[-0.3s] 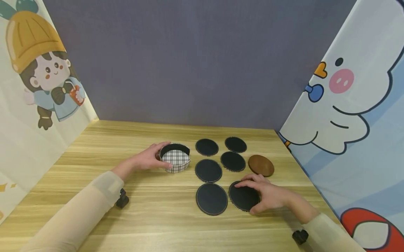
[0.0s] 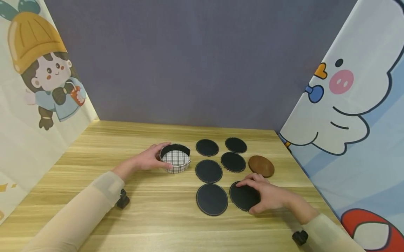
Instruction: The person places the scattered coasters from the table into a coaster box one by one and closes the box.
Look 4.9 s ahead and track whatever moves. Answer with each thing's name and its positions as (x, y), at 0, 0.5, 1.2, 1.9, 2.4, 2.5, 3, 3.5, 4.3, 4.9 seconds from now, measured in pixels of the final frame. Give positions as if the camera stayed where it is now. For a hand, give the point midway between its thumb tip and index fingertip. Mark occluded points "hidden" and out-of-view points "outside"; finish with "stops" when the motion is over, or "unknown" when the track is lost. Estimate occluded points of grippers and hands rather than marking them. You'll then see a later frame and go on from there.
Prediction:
round black coaster: (245, 196) (242, 184) (224, 168) (206, 157) (194, 152) (193, 152) (185, 151) (178, 153) (175, 155) (175, 155)
right hand: (245, 201) (242, 187) (222, 172) (204, 159) (192, 154) (191, 154) (184, 153) (177, 154) (174, 157) (174, 157)

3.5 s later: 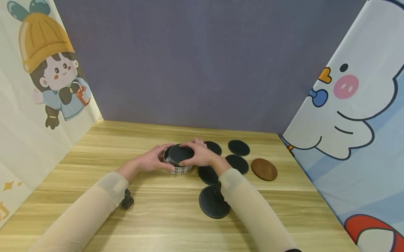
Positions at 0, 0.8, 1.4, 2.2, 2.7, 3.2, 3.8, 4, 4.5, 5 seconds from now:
right hand: (180, 155) (177, 158) (178, 159) (191, 161) (203, 174) (214, 188) (224, 199) (224, 199) (220, 201) (220, 205)

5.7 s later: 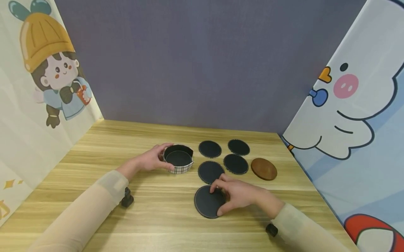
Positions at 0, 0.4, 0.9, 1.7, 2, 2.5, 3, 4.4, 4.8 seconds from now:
round black coaster: (210, 202) (205, 204) (205, 206) (206, 206) (206, 203) (210, 187) (210, 176) (194, 155) (185, 155)
right hand: (216, 206) (213, 208) (205, 212) (204, 212) (205, 208) (208, 189) (209, 178) (192, 156) (184, 155)

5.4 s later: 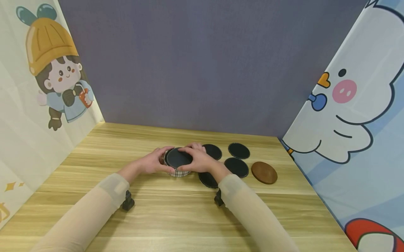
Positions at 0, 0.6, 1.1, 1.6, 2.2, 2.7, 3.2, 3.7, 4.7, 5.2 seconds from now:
right hand: (178, 159) (178, 159) (178, 159) (179, 160) (188, 160) (208, 168) (215, 176) (215, 182) (214, 189) (211, 186)

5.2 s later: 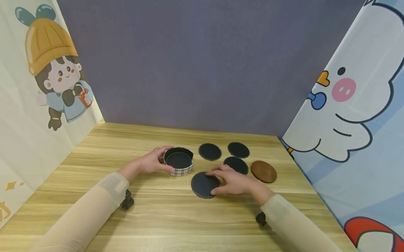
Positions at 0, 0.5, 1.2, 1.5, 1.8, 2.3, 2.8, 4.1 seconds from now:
round black coaster: (206, 185) (206, 185) (206, 185) (206, 186) (207, 182) (209, 174) (209, 167) (190, 157)
right hand: (210, 185) (205, 189) (205, 190) (205, 190) (206, 186) (207, 176) (208, 169) (189, 159)

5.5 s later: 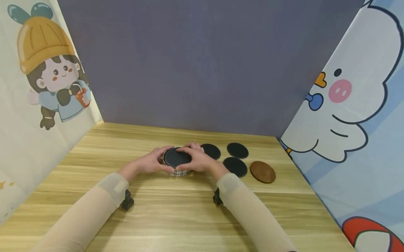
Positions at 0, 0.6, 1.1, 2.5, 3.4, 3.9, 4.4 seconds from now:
round black coaster: (235, 167) (235, 167) (235, 167) (238, 167) (233, 172) (227, 175) (222, 176)
right hand: (177, 159) (177, 160) (179, 161) (236, 167) (237, 175) (233, 180) (230, 182)

